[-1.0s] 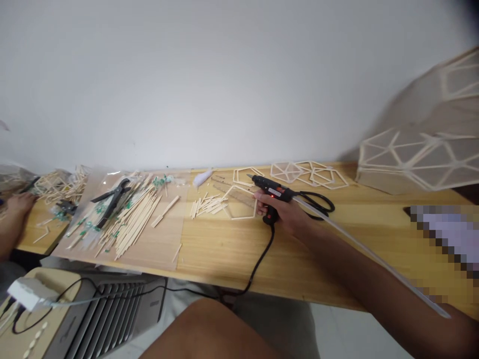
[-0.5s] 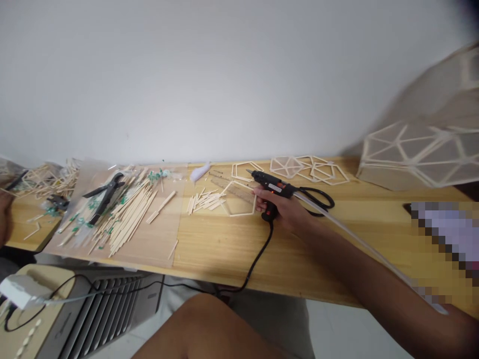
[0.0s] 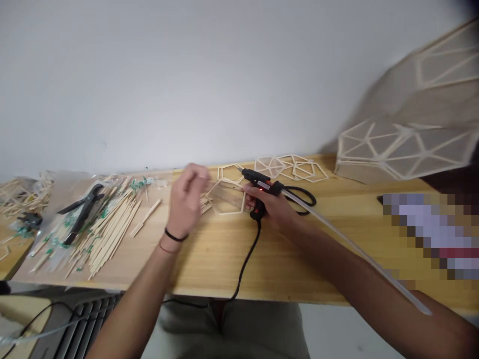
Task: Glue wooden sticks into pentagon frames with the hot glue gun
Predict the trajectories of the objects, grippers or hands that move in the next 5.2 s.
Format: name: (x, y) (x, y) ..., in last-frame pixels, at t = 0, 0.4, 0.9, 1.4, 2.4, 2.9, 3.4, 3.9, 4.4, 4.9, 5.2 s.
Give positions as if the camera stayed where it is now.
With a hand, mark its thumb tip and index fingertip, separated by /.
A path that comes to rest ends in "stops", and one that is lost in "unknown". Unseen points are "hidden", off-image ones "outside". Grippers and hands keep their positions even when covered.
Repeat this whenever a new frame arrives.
wooden stick pentagon frame: (226, 201) (228, 197) (230, 193) (228, 196) (227, 196) (226, 198) (218, 192) (212, 191) (209, 185) stops

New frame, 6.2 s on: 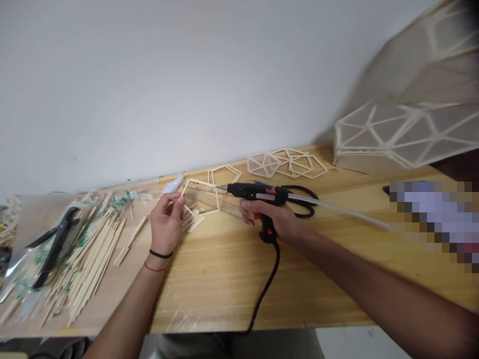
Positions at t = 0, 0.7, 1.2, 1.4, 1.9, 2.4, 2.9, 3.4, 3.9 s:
right hand: (238, 200)/(257, 217) (239, 201)/(259, 217) (238, 201)/(257, 216) (238, 200)/(250, 211) stops

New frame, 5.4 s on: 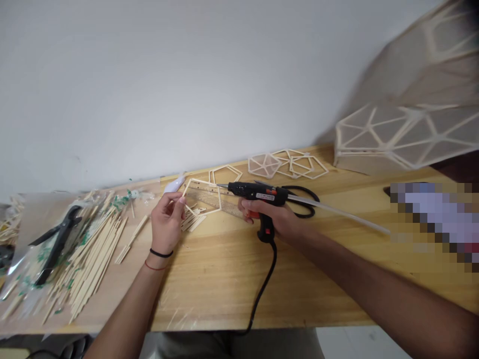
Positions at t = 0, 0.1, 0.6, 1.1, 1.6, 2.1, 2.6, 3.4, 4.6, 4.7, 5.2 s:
wooden stick pentagon frame: (202, 197) (202, 197) (202, 197) (202, 197) (202, 197) (207, 199) (208, 197) (206, 193) (214, 197) stops
left hand: (188, 197)/(184, 198) (188, 197)/(184, 198) (188, 197)/(184, 198) (188, 197)/(184, 198) (188, 197)/(183, 198) (192, 199)/(188, 202) (193, 199)/(188, 201) (193, 198)/(186, 201) (203, 203)/(196, 208) (202, 203)/(196, 208) (204, 204)/(201, 206)
right hand: (239, 201)/(247, 212) (239, 201)/(247, 211) (238, 201)/(248, 212) (237, 203)/(247, 214) (240, 198)/(247, 207) (236, 193)/(235, 203) (236, 195)/(236, 200) (234, 201)/(230, 206) (233, 198)/(236, 203) stops

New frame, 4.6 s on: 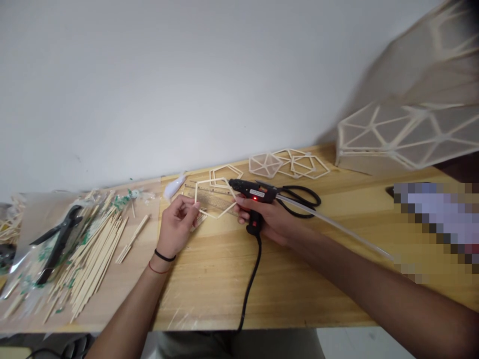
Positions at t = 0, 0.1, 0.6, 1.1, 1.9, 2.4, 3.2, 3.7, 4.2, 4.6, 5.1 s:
left hand: (203, 204)/(196, 208) (203, 204)/(196, 208) (205, 204)/(202, 206) (203, 207)/(203, 211) (203, 206)/(201, 213) (203, 205)/(202, 212) (207, 208)/(203, 216) (207, 206)/(202, 214) (214, 215)/(202, 220) stops

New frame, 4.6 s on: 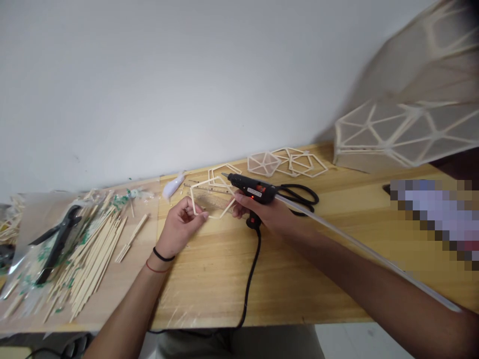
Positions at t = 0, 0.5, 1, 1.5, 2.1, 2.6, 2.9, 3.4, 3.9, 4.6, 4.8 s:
wooden stick pentagon frame: (213, 197) (213, 197) (216, 195) (216, 194) (215, 195) (216, 194) (217, 195) (217, 201) (217, 205) (216, 210) (217, 210)
left hand: (212, 212)/(197, 217) (212, 213)/(197, 217) (205, 203)/(198, 214) (204, 203)/(195, 215) (202, 203)/(194, 216) (201, 202)/(192, 214) (201, 202)/(195, 214) (201, 203)/(197, 214) (196, 199)/(195, 211) (197, 200)/(195, 209) (199, 202)/(195, 210)
right hand: (232, 194)/(230, 206) (232, 194)/(231, 204) (234, 190)/(235, 203) (234, 189)/(235, 203) (234, 190)/(236, 204) stops

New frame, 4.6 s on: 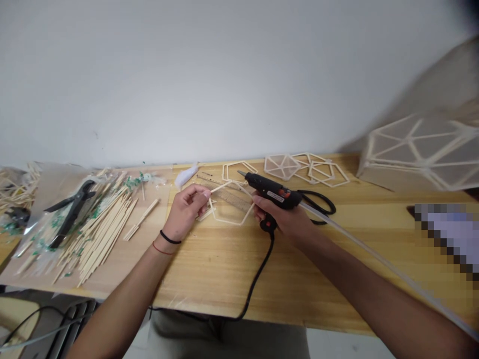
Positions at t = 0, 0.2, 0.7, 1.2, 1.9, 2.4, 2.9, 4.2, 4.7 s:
black hot glue gun: (272, 193) (274, 193) (279, 189) (272, 200) (266, 204) (265, 204) stops
wooden stick pentagon frame: (231, 203) (231, 203) (237, 207) (216, 173) (223, 177) stops
left hand: (214, 191)/(208, 199) (215, 192)/(208, 200) (222, 202)/(214, 208) (209, 188)/(202, 193) (214, 193)/(205, 197) stops
right hand: (249, 195)/(252, 203) (250, 195)/(253, 202) (254, 189)/(258, 198) (249, 202)/(256, 210) (243, 208)/(255, 214) (243, 208)/(259, 217) (242, 208)/(261, 219) (242, 209)/(254, 215) (243, 209)/(247, 212)

